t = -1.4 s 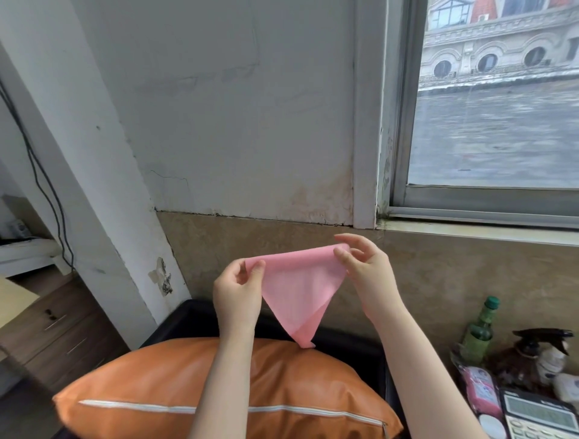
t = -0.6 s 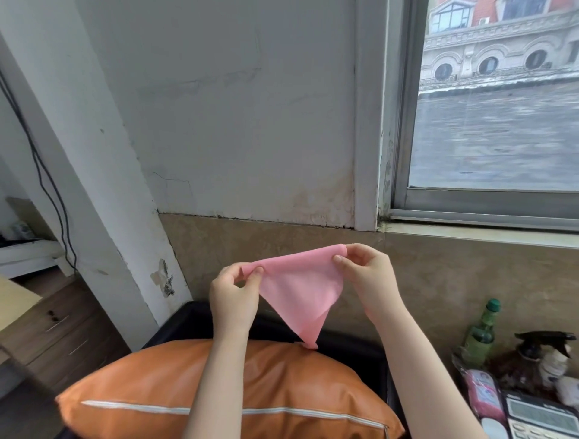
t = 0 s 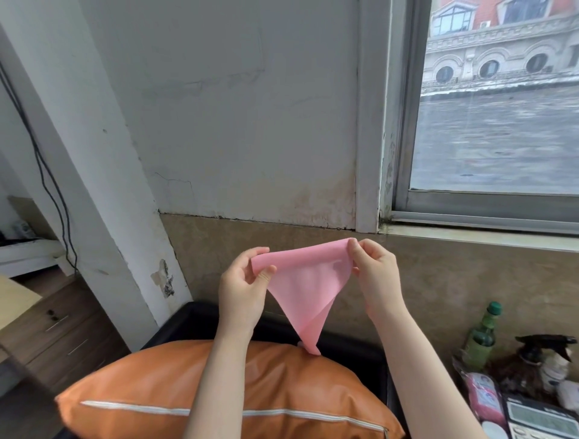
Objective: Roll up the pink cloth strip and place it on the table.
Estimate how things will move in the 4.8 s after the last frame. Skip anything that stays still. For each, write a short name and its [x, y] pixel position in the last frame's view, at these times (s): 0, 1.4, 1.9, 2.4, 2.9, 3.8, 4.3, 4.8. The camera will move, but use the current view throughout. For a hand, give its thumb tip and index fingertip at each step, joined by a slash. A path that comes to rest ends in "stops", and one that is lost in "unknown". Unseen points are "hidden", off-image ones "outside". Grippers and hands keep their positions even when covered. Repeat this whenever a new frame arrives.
pink cloth strip: [306, 284] [306, 291] [304, 289] [314, 291] [315, 293] [312, 290] [291, 295] [298, 297]
left hand: [271, 264]/[270, 249] [263, 259]/[269, 259] [256, 257]/[263, 275] [282, 270]/[280, 261] [281, 259]/[274, 250] [291, 264]/[279, 251] [252, 258]/[260, 263] [252, 256]/[259, 263]
right hand: [347, 239]/[353, 264] [339, 252]/[330, 247] [334, 256]/[331, 246] [347, 244]/[352, 265] [345, 243]/[343, 262] [349, 236]/[363, 262] [342, 244]/[341, 250] [335, 248]/[339, 263]

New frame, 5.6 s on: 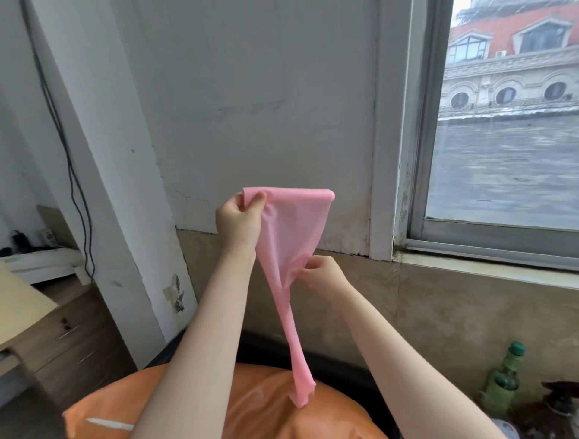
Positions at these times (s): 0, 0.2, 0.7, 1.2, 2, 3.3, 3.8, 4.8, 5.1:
pink cloth strip: [288, 253] [287, 246] [278, 219] [287, 252] [292, 251] [314, 295] [316, 301] [319, 299] [325, 304]
left hand: [260, 191]/[261, 197] [242, 187]/[245, 193] [233, 130]/[235, 135] [251, 158]/[253, 163] [268, 166]/[265, 166] [261, 237]/[258, 231] [270, 243]/[256, 221] [272, 235]/[272, 237] [275, 239]/[266, 221]
right hand: [293, 274]/[288, 273] [307, 254]/[310, 259] [287, 229]/[286, 227] [310, 213]/[323, 196] [317, 170]/[311, 167] [340, 232]/[339, 218] [351, 225]/[349, 212] [344, 236]/[345, 229] [354, 231]/[352, 229]

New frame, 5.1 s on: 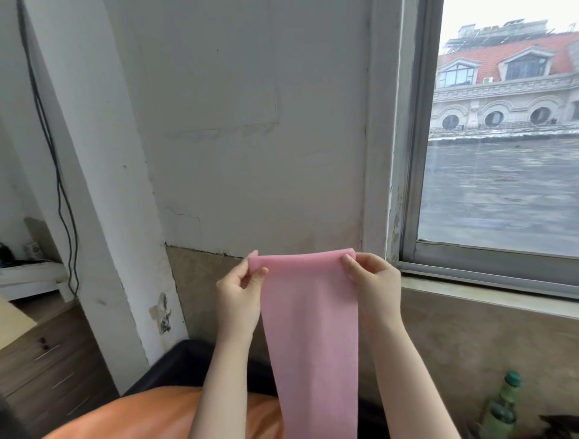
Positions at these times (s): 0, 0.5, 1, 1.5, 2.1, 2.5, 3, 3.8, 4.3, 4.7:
pink cloth strip: [313, 335] [313, 334] [316, 340] [315, 342] [310, 338] [305, 342] [323, 343] [301, 345] stops
left hand: [262, 265]/[254, 245] [256, 266]/[259, 266] [260, 273]/[262, 263] [259, 269]/[251, 253] [255, 268]/[260, 275] [254, 273]/[262, 282] [274, 277]/[268, 263] [268, 275]/[259, 259] [237, 276]/[245, 287] [258, 277]/[252, 267]
right hand: [343, 257]/[342, 256] [332, 262]/[332, 253] [343, 248]/[346, 272] [338, 251]/[352, 276] [334, 261]/[339, 274] [334, 260]/[341, 259] [337, 264]/[337, 255] [334, 260]/[324, 270] [328, 273]/[328, 265] [337, 264]/[332, 259]

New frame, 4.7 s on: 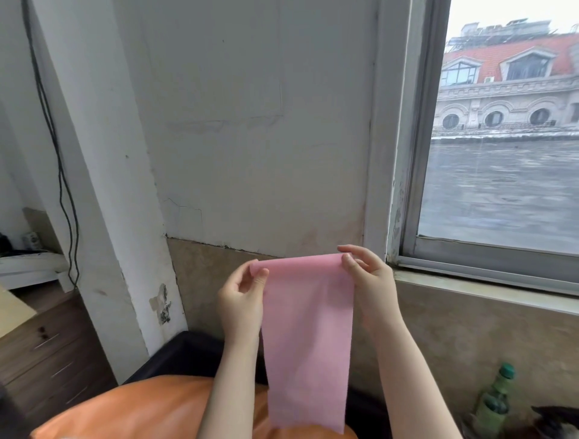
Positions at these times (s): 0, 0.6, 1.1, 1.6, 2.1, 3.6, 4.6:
pink cloth strip: [307, 333] [304, 329] [310, 330] [318, 319] [311, 320] [308, 319] [302, 311]
left hand: [262, 266]/[256, 257] [267, 267]/[254, 255] [259, 261]/[261, 264] [269, 263]/[270, 275] [278, 267]/[266, 250] [276, 273]/[267, 263] [268, 264]/[264, 268]
right hand: [340, 255]/[336, 250] [338, 252]/[360, 276] [334, 260]/[337, 266] [336, 259]/[346, 256] [347, 253]/[371, 276] [344, 257]/[343, 251] [326, 276]/[328, 257]

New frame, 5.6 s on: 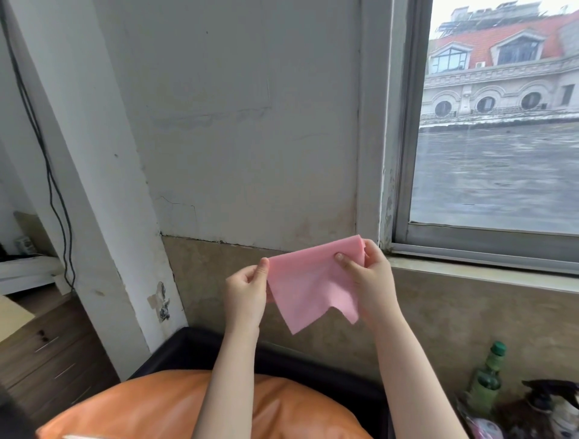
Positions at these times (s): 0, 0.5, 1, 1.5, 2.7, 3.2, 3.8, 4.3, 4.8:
pink cloth strip: [313, 279] [308, 278] [305, 278] [303, 270] [340, 279] [408, 321] outside outside outside
left hand: [267, 255]/[273, 271] [270, 258]/[268, 256] [274, 262]/[271, 259] [264, 254]/[252, 249] [309, 259]/[314, 257] [390, 285]/[396, 287] [529, 425]/[526, 427] outside outside
right hand: [335, 257]/[341, 249] [329, 257]/[339, 248] [329, 253]/[337, 255] [336, 251]/[334, 261] [371, 291]/[364, 288] [428, 338]/[417, 343] outside outside outside

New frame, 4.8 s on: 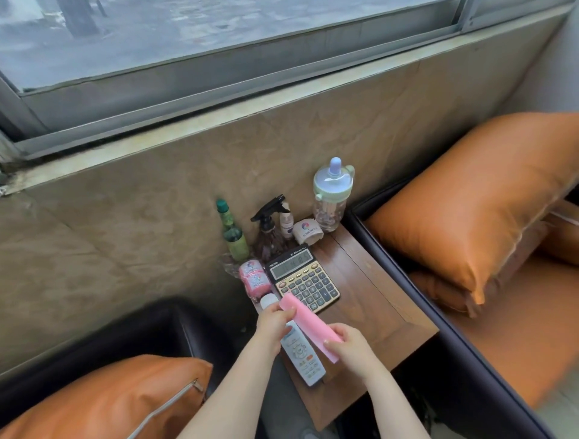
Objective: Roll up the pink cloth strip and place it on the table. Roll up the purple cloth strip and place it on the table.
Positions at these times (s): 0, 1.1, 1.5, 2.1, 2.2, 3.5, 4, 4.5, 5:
pink cloth strip: [311, 327] [320, 335] [322, 345] [324, 350] [308, 334] [308, 334] [308, 334] [308, 334] hidden
orange leather cushion with white zipper: [109, 406] [109, 406] [109, 406] [109, 406] [109, 406] [109, 406] [109, 406] outside outside
left hand: [293, 309]/[289, 304] [307, 315]/[299, 312] [299, 324]/[297, 314] [319, 346]/[306, 316] [318, 347]/[304, 317] outside outside outside outside
right hand: [326, 341]/[320, 333] [341, 355]/[336, 345] [343, 369]/[339, 357] [348, 361]/[347, 345] [340, 351]/[343, 329] outside outside outside/[63, 435] outside

